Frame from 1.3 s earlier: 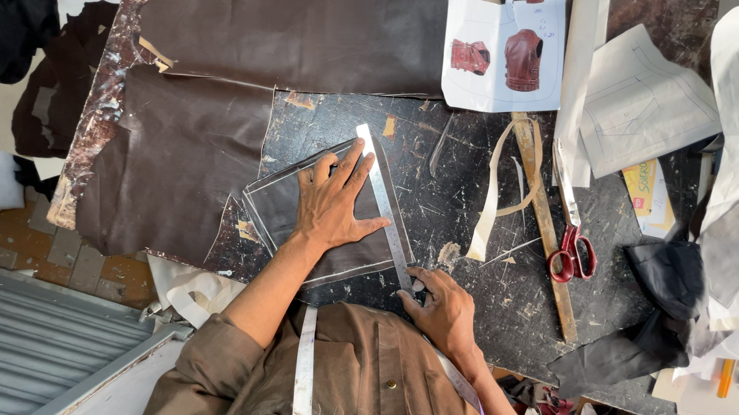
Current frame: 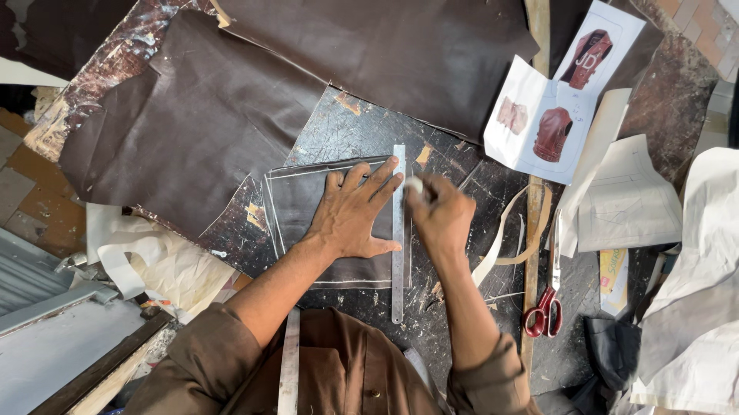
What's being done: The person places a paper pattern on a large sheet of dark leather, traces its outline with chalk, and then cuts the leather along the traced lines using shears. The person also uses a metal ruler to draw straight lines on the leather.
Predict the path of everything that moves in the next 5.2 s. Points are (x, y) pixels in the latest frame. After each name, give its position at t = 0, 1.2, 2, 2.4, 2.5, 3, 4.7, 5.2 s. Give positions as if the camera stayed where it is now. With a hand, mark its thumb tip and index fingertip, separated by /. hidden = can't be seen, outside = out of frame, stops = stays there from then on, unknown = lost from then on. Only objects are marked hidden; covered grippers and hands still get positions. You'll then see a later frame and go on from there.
metal ruler: (398, 234) (404, 231) (422, 258) (442, 243) (424, 231) (385, 237) (385, 240) (388, 244)
small chalk-outlined dark leather piece: (337, 225) (336, 217) (360, 224) (359, 223) stops
white tailor's chalk: (413, 184) (413, 284) (434, 314) (427, 315) (424, 315) (412, 316) hidden hidden
paper printout of red vests: (557, 101) (557, 101) (557, 101) (557, 101) (557, 101) (557, 101) (557, 101) (452, 160)
left hand: (393, 252)/(395, 174) (354, 153)/(359, 153) (409, 211)/(429, 212) (374, 222)/(382, 203) (370, 215)/(373, 194) (389, 227)/(386, 172) (385, 231)/(386, 176) (385, 231)/(386, 177)
right hand: (414, 189)/(419, 180) (398, 288)/(416, 293) (419, 311)/(432, 321) (422, 312)/(427, 324) (415, 308)/(421, 319) (387, 314)/(411, 294) outside (453, 268)/(448, 232)

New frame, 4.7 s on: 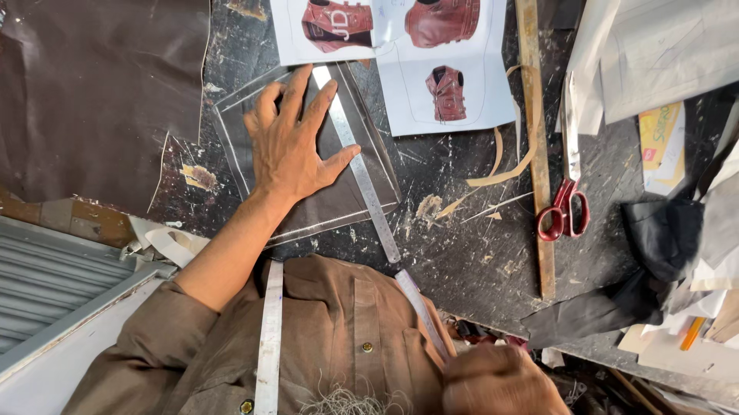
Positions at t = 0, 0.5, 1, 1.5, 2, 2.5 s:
paper printout of red vests: (416, 46) (414, 41) (412, 45) (413, 42) (414, 41) (417, 27)
right hand: outside (447, 177)/(431, 136) (442, 176)/(426, 133) (439, 176)/(429, 133) (439, 176)/(427, 131) (439, 172)/(427, 122)

